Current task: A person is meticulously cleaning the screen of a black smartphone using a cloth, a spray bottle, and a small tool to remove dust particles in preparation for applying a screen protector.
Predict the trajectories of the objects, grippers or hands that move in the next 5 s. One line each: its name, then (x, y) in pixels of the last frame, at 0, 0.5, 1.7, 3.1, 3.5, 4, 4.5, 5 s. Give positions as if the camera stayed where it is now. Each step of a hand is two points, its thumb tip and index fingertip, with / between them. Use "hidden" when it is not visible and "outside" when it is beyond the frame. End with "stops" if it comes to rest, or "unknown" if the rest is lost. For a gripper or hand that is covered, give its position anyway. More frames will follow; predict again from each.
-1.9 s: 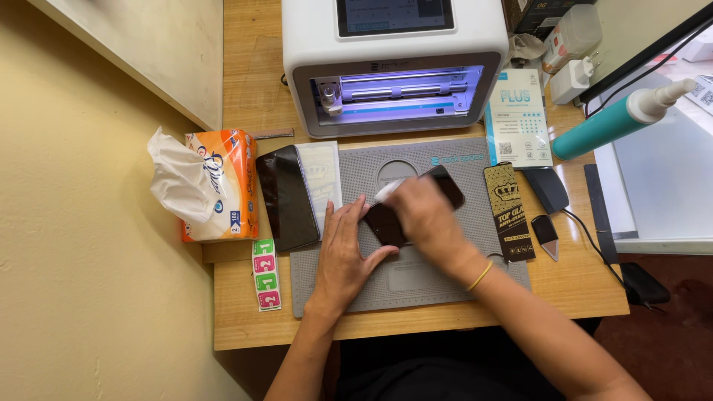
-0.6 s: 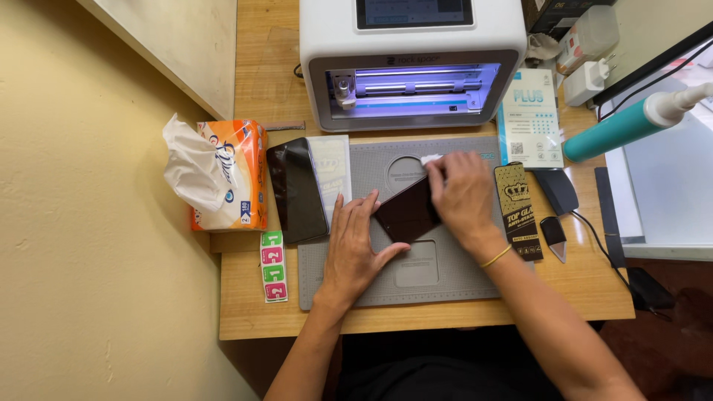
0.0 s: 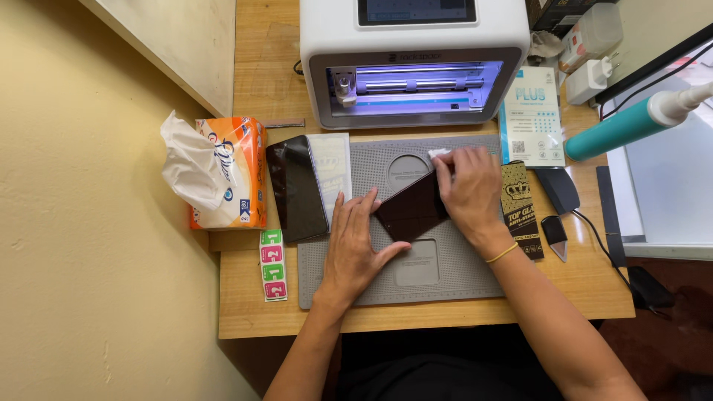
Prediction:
small crumpled white wipe: (439, 155) (399, 200) (388, 198) (440, 155) (399, 186) (404, 180) (423, 218) (475, 179)
right hand: (434, 167)/(447, 171) (397, 215)/(408, 217) (387, 212)/(398, 217) (435, 167)/(448, 171) (399, 195)/(410, 203) (405, 189)/(416, 196) (421, 232)/(430, 238) (474, 189)/(481, 195)

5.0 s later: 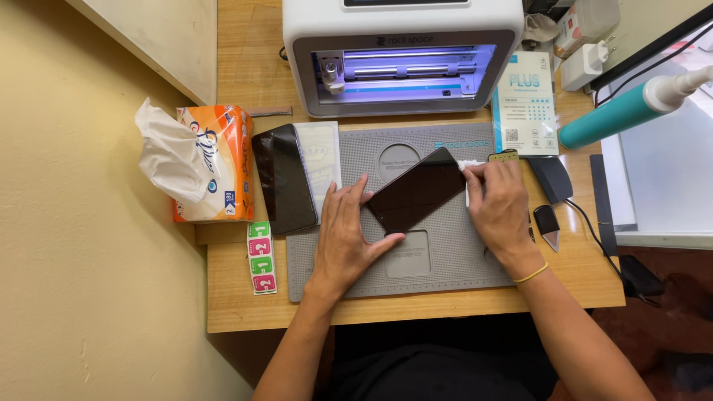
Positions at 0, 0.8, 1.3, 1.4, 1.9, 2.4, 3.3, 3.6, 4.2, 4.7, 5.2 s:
small crumpled white wipe: (468, 167) (443, 188) (462, 177) (458, 179) (430, 180) (436, 175) (446, 154) (422, 167) (422, 162) (411, 167) (400, 172)
left hand: (405, 242)/(365, 182) (404, 241)/(368, 182) (403, 241)/(380, 188) (415, 243)/(391, 186) (428, 224)/(414, 176) (428, 234)/(408, 160) (428, 232)/(407, 164) (426, 232)/(406, 162) (423, 231)/(403, 157) (424, 229)/(398, 153) (419, 233)/(391, 151)
right hand: (467, 177)/(474, 183) (441, 199)/(452, 205) (458, 189)/(468, 193) (456, 190)/(463, 195) (426, 195)/(432, 196) (434, 188)/(442, 197) (451, 163)/(456, 159) (424, 176)/(431, 175) (423, 172)/(427, 175) (397, 198)/(400, 190) (401, 182)/(405, 185)

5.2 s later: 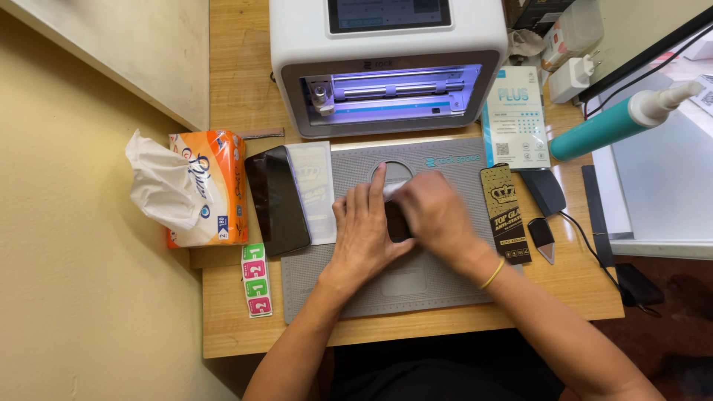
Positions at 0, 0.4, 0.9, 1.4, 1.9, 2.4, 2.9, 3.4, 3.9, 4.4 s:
black smartphone with reddish edge: (403, 212) (412, 209) (409, 211) (402, 205) (404, 204) (405, 204) (401, 206) (393, 193) (402, 241) (400, 252)
small crumpled white wipe: (392, 190) (391, 204) (471, 140) (429, 191) (433, 206) (443, 185) (464, 175) (456, 193) stops
left hand: (413, 251)/(381, 171) (416, 251)/(388, 182) (416, 247)/(393, 197) (407, 245)/(387, 193) (407, 245)/(387, 192) (406, 245)/(386, 193) (409, 247)/(380, 195) (403, 229)/(367, 188) (377, 201)/(383, 189) (368, 227)/(381, 213)
right hand: (394, 201)/(397, 203) (393, 218)/(402, 217) (470, 152)/(477, 142) (433, 201)/(435, 204) (434, 218)/(436, 220) (449, 192)/(449, 194) (469, 183)/(470, 180) (397, 203)/(408, 187) (415, 206)/(394, 210) (413, 245)/(405, 227)

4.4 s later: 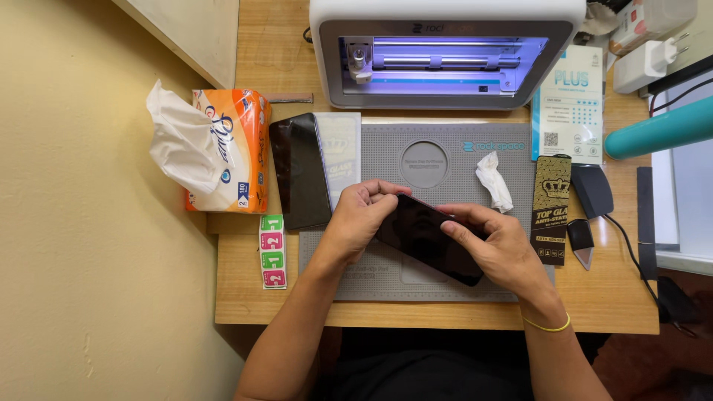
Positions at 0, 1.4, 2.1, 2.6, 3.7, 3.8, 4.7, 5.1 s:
black smartphone with reddish edge: (429, 238) (428, 241) (433, 240) (434, 242) (395, 239) (392, 239) stops
black scraper tool with pointed metal tip: (580, 241) (580, 241) (580, 241) (580, 241) (580, 241) (580, 241) (469, 206) (470, 199)
left hand: (397, 209)/(412, 195) (401, 210)/(413, 197) (400, 213)/(411, 201) (402, 191)/(410, 200) (402, 228)/(406, 208) (394, 228)/(402, 207) (397, 225)/(402, 211) (394, 227)/(400, 213)
right hand: (444, 232)/(436, 212) (446, 230)/(440, 215) (447, 231)/(441, 214) (448, 230)/(442, 215) (539, 177)/(529, 181) (598, 194)/(598, 186) (467, 218)/(466, 201) (454, 193)/(448, 185)

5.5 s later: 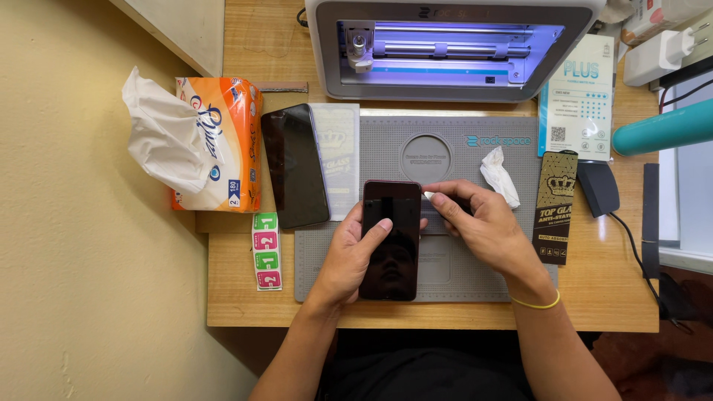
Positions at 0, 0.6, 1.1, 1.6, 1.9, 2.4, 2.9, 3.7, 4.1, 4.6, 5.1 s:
black smartphone with reddish edge: (390, 241) (392, 239) (391, 237) (392, 239) (393, 245) (381, 176) (359, 156) (369, 155) stops
black scraper tool with pointed metal tip: (449, 202) (443, 197) (442, 193) (441, 194) (455, 193) (461, 180) (438, 205) (457, 191) (455, 193) (450, 197) (451, 199)
left hand: (398, 226)/(401, 206) (401, 226)/(405, 205) (401, 224)/(403, 201) (395, 224)/(397, 204) (407, 234)/(410, 215) (286, 196)/(353, 161) (395, 173)/(385, 143) (410, 178)/(403, 158) (412, 181)/(403, 159) (415, 180)/(407, 158) (418, 181)/(410, 160)
right hand: (438, 202)/(427, 196) (431, 201)/(423, 200) (428, 197)/(421, 195) (429, 198)/(422, 198) (451, 171)/(443, 170) (442, 174)/(448, 179) (433, 191)/(424, 193) (441, 188)/(441, 179) (432, 190)/(433, 181) (426, 199)/(428, 188) (424, 203)/(425, 194)

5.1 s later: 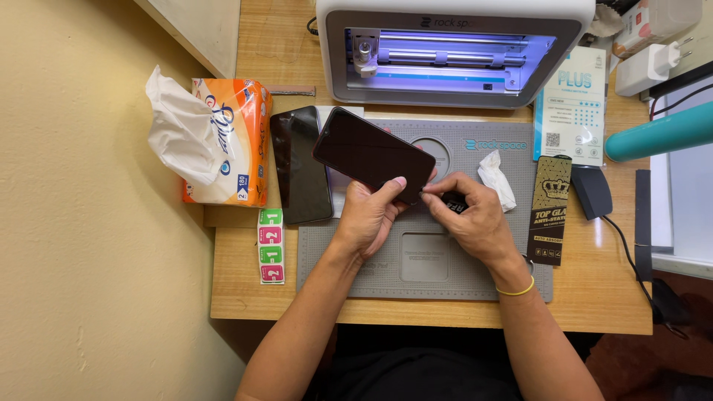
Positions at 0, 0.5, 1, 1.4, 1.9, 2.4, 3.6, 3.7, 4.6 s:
black smartphone with reddish edge: (374, 155) (372, 154) (369, 154) (368, 155) (366, 155) (364, 156) (363, 180) stops
black scraper tool with pointed metal tip: (449, 199) (450, 198) (442, 204) (442, 203) (438, 205) (440, 202) (453, 197) (462, 192) (449, 200)
left hand: (418, 180)/(410, 160) (413, 178)/(405, 159) (413, 174)/(402, 157) (413, 176)/(401, 159) (411, 175)/(400, 159) (410, 172)/(397, 158) (418, 185)/(422, 142) (410, 188)/(389, 141) (409, 184)/(406, 147)
right hand: (424, 202)/(425, 194) (428, 196)/(429, 188) (418, 206)/(419, 196) (418, 206)/(420, 196) (416, 203)/(418, 197) (420, 197)/(421, 190) (432, 190)/(430, 232) (449, 179)/(439, 196) (427, 196)/(426, 189)

